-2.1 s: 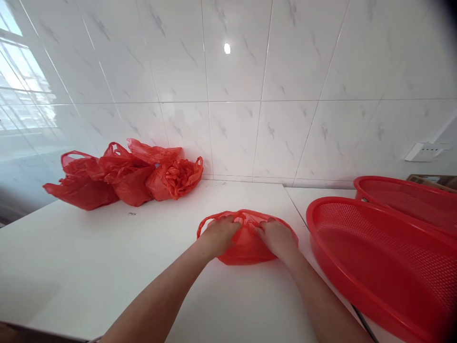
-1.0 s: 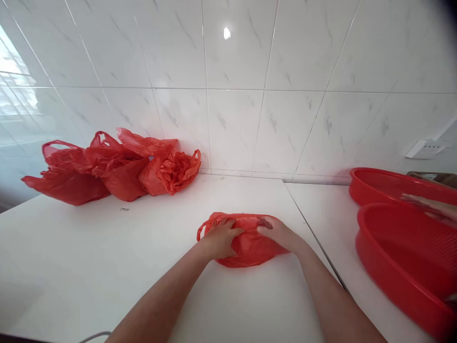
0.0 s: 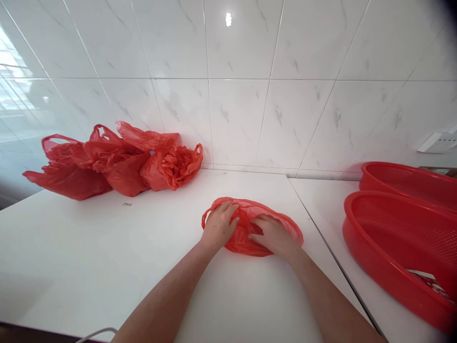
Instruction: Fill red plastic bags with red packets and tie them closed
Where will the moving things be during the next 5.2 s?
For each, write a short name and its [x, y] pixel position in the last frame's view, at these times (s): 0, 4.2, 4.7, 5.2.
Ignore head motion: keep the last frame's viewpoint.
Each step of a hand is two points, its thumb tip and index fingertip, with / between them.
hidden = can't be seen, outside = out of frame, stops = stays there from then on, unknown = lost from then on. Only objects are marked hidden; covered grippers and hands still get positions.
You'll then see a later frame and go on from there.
red plastic bag: [248, 228] [265, 231] stops
left hand: [235, 218]/[240, 207] [221, 211]/[221, 215] stops
right hand: [251, 233]/[251, 228] [289, 218]/[282, 197] unknown

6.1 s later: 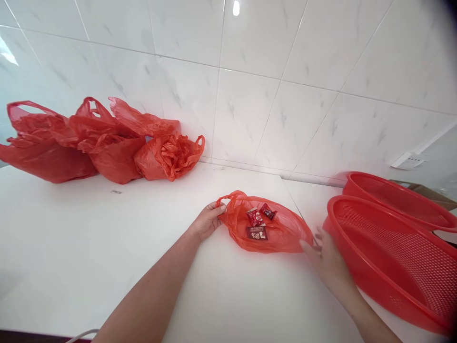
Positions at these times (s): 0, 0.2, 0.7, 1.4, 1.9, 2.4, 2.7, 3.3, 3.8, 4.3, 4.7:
red plastic bag: [268, 226] [265, 223] [270, 201] [259, 203] [255, 209] [257, 211] [253, 214] [250, 219] [250, 229] [254, 234] [254, 232]
left hand: [227, 207]/[227, 208] [225, 202]/[225, 203] [228, 149]/[226, 144] [243, 210]/[238, 186] [232, 194]/[233, 194] [245, 207]/[246, 200] [236, 199]/[241, 199] [235, 199]/[237, 200] [246, 205]/[244, 207] [256, 213]/[247, 192] [246, 199]/[249, 193]
right hand: [303, 239]/[314, 227] [303, 231]/[304, 236] [334, 181]/[335, 179] [277, 200]/[281, 182] [278, 196]/[273, 200] [278, 199]/[272, 200] [276, 196]/[277, 202] [267, 199]/[271, 210] [247, 218]/[241, 200] [249, 207]/[248, 209] [259, 201]/[251, 211]

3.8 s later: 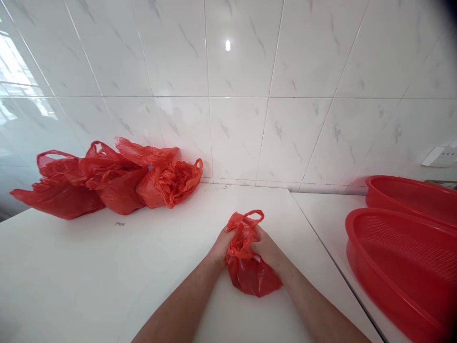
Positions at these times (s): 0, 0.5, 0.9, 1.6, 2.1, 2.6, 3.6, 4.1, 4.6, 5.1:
red plastic bag: [251, 264] [257, 269] [256, 267] [255, 264] [262, 257] [258, 233] [182, 233] [107, 242] stops
red bag stuffed with bags: [169, 184] [169, 184] [169, 184] [169, 184] [169, 184] [169, 184] [169, 184] [169, 184] [171, 186] [190, 200]
left hand: [246, 232]/[244, 235] [258, 241]/[248, 216] [245, 225]/[250, 216] [243, 224]/[246, 218] [250, 233]/[252, 235] [222, 217]/[221, 223] [174, 223]/[175, 227] [162, 217]/[161, 207] [204, 206]/[206, 195] [217, 223]/[220, 218]
right hand: [247, 249]/[240, 227] [250, 234]/[249, 236] [260, 227]/[252, 239] [249, 239]/[249, 226] [262, 231]/[256, 225] [293, 224]/[290, 220] [265, 227]/[262, 225] [258, 233]/[255, 232] [256, 231]/[254, 231] [232, 217]/[232, 213]

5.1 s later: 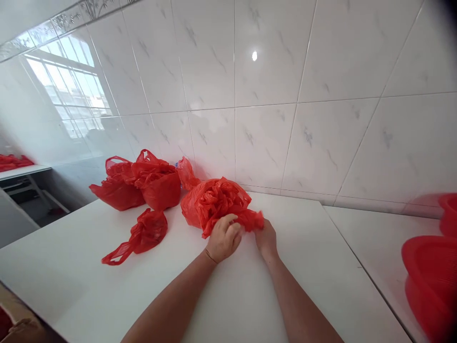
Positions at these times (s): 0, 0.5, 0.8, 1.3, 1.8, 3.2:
red plastic bag: [249, 220] [271, 230] [281, 242] [279, 247] [282, 245] [277, 243]
red bag stuffed with bags: [213, 203] [206, 194] stops
left hand: [237, 228]/[241, 224] [223, 206]/[224, 199] [240, 222]/[236, 209] [249, 239]/[247, 243] [248, 234]/[247, 237] [241, 227]/[240, 229]
right hand: [253, 224]/[253, 220] [288, 230]/[290, 229] [307, 237]/[306, 238] [303, 253]/[305, 263] unknown

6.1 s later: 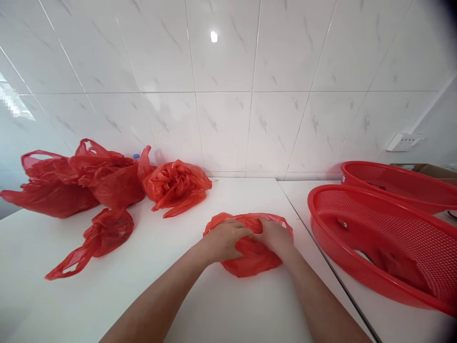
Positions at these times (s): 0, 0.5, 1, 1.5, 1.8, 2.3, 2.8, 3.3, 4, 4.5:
red plastic bag: [248, 247] [247, 240] [246, 227] [245, 230] [244, 227] [250, 234] [248, 236] [246, 232] [243, 231] [248, 225]
left hand: [237, 251]/[253, 240] [247, 244]/[258, 236] [253, 241]/[264, 236] [218, 225]/[219, 209] [213, 212]/[216, 202] [219, 222]/[230, 215] [222, 223]/[220, 200] [219, 208]/[217, 200] [217, 217]/[217, 206] [215, 216]/[214, 203]
right hand: [251, 235]/[258, 224] [275, 209]/[273, 204] [280, 209]/[280, 215] [284, 208]/[285, 199] [251, 233]/[251, 215] [251, 245]/[254, 237] [264, 215]/[257, 210] [248, 226]/[250, 213] [261, 214]/[259, 206] [254, 222]/[249, 216]

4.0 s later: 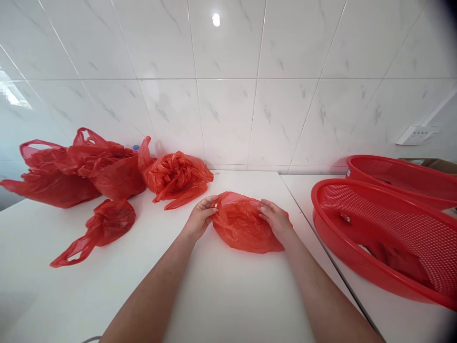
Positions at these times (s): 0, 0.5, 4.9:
red plastic bag: [244, 224] [249, 218] [254, 216]
left hand: [218, 209]/[218, 198] [216, 208]/[215, 196] [217, 211]/[215, 211]
right hand: [263, 207]/[261, 199] [255, 215]/[250, 209] unknown

